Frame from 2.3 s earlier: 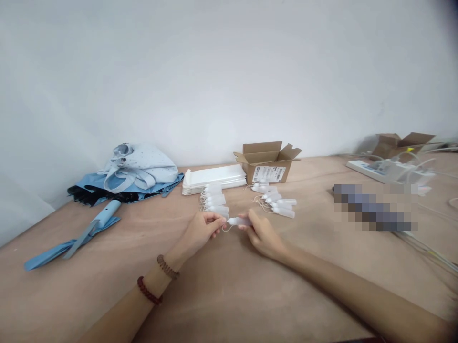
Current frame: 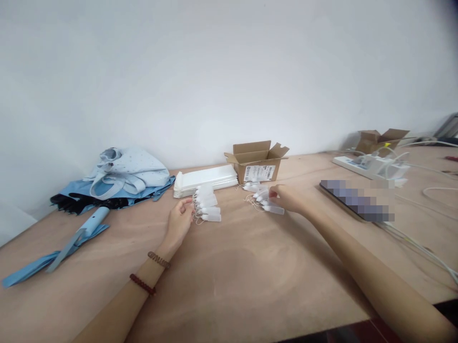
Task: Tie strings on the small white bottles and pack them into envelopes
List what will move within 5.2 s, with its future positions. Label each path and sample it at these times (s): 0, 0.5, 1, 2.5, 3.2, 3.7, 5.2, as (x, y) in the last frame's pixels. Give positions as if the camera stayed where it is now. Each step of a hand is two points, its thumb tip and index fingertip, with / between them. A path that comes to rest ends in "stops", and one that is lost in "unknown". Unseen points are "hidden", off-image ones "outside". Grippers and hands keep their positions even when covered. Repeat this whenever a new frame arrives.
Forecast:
small white bottle with string: (270, 204) (271, 205) (261, 198) (233, 222) stops
left hand: (195, 205)/(194, 201) (195, 204)/(193, 202) (200, 206)/(198, 200) (220, 215)/(222, 223) (220, 217)/(220, 226) (221, 217)/(221, 226) (224, 220)/(224, 226)
right hand: (274, 198)/(272, 200) (269, 206)/(270, 206) (256, 201)/(258, 204) (231, 228)/(233, 227) stops

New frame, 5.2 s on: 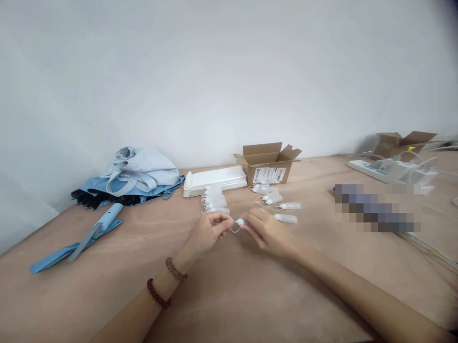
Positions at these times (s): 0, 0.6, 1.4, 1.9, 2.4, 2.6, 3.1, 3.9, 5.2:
small white bottle with string: (243, 222) (244, 223) (221, 218) stops
small white bottle with string: (287, 219) (287, 219) (287, 219) (287, 219) (287, 219) (287, 219) (278, 220) (256, 223) (249, 225)
left hand: (234, 221)/(233, 227) (233, 221)/(234, 229) (202, 203)/(201, 203) (200, 207)/(204, 209) (203, 201)/(203, 203) (204, 202)/(203, 203) (204, 203)/(205, 199) (235, 216)/(235, 209) (235, 220)/(239, 225)
right hand: (243, 227)/(243, 230) (244, 227)/(244, 229) (275, 209)/(281, 215) (278, 212)/(283, 217) (277, 214)/(281, 217) (277, 214)/(282, 215) (279, 216)/(283, 217) (258, 229)/(258, 228) (250, 224)/(254, 235)

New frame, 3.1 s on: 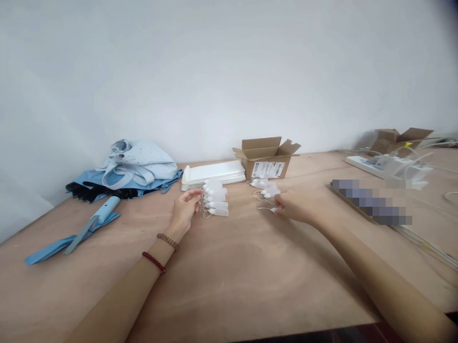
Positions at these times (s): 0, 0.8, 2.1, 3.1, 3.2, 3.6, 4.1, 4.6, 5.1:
small white bottle with string: (278, 211) (257, 212) (250, 215) (243, 217) (244, 215) (245, 216) (247, 215) (243, 219) (220, 215)
left hand: (203, 196)/(203, 192) (234, 208)/(234, 201) (234, 212)/(237, 217) (235, 215)/(237, 223) (234, 213)/(237, 217) (234, 212)/(235, 217) (228, 207)/(231, 208) (234, 216)/(234, 222) (206, 196)/(205, 200)
right hand: (278, 209)/(281, 210) (256, 221)/(257, 220) (249, 216)/(253, 226) (241, 221)/(246, 230) (242, 219)/(247, 227) (243, 219)/(250, 226) (244, 218)/(251, 226) (241, 222)/(251, 229) (258, 193)/(257, 189)

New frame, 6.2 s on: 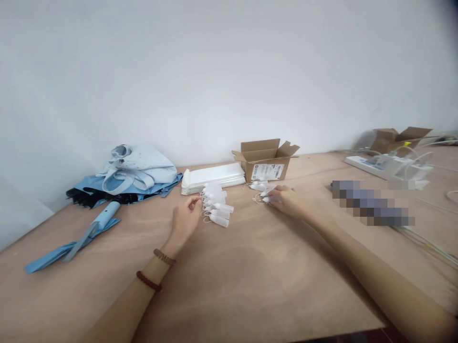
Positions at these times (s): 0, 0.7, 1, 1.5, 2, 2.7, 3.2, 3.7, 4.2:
small white bottle with string: (269, 198) (264, 199) (262, 200) (253, 210) (248, 216) (242, 215) (243, 218) stops
left hand: (202, 202)/(203, 200) (233, 228)/(231, 214) (230, 220)/(224, 219) (212, 212)/(213, 216) (217, 231)/(214, 227) (227, 215)/(227, 221) (228, 213)/(229, 218) (228, 213)/(228, 220) (230, 218)/(230, 223)

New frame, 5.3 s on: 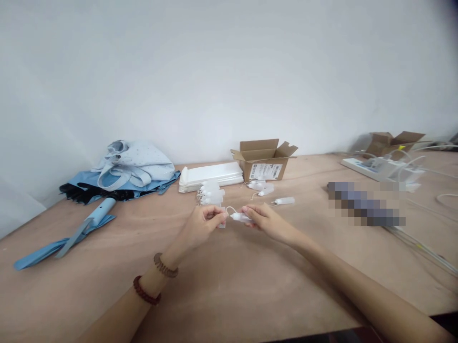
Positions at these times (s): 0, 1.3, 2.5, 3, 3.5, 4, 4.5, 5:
small white bottle with string: (240, 217) (245, 223) (243, 221) (221, 202) (218, 204) stops
small white bottle with string: (286, 201) (286, 201) (286, 201) (284, 202) (283, 203) (251, 219) (251, 225) (252, 224)
left hand: (229, 214)/(227, 222) (231, 222)/(232, 228) (225, 220)/(226, 220) (209, 206)/(208, 210) (199, 200)/(198, 212) (228, 216)/(229, 208) (232, 219)/(231, 229) (235, 227)/(235, 225)
right hand: (242, 206)/(253, 223) (243, 210)/(254, 229) (242, 208)/(254, 226) (277, 193)/(273, 192) (282, 206)/(278, 205) (247, 217)/(243, 222) (249, 218)/(242, 216) (247, 216)/(242, 216)

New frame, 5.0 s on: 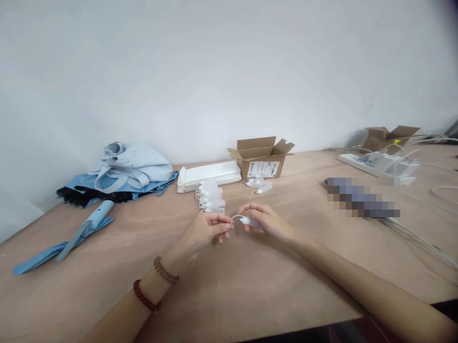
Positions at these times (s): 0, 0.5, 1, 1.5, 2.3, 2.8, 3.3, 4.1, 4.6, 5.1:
small white bottle with string: (250, 222) (248, 224) (246, 223) (248, 223) (246, 223) (243, 226) (242, 223) (240, 223) (241, 232) (235, 219)
left hand: (233, 225)/(233, 224) (236, 226)/(233, 224) (234, 223)/(232, 220) (234, 222)/(232, 219) (234, 222)/(231, 221) (235, 223)/(229, 220) (236, 228)/(233, 212) (228, 216)/(230, 224) (237, 231)/(235, 237) (224, 219)/(223, 223)
right hand: (245, 214)/(240, 215) (246, 220)/(240, 219) (245, 216)/(239, 218) (246, 215)/(240, 218) (243, 216)/(240, 217) (238, 216)/(235, 219) (240, 213)/(235, 215) (237, 214)/(234, 216) (236, 223)/(233, 221) (239, 218)/(234, 213)

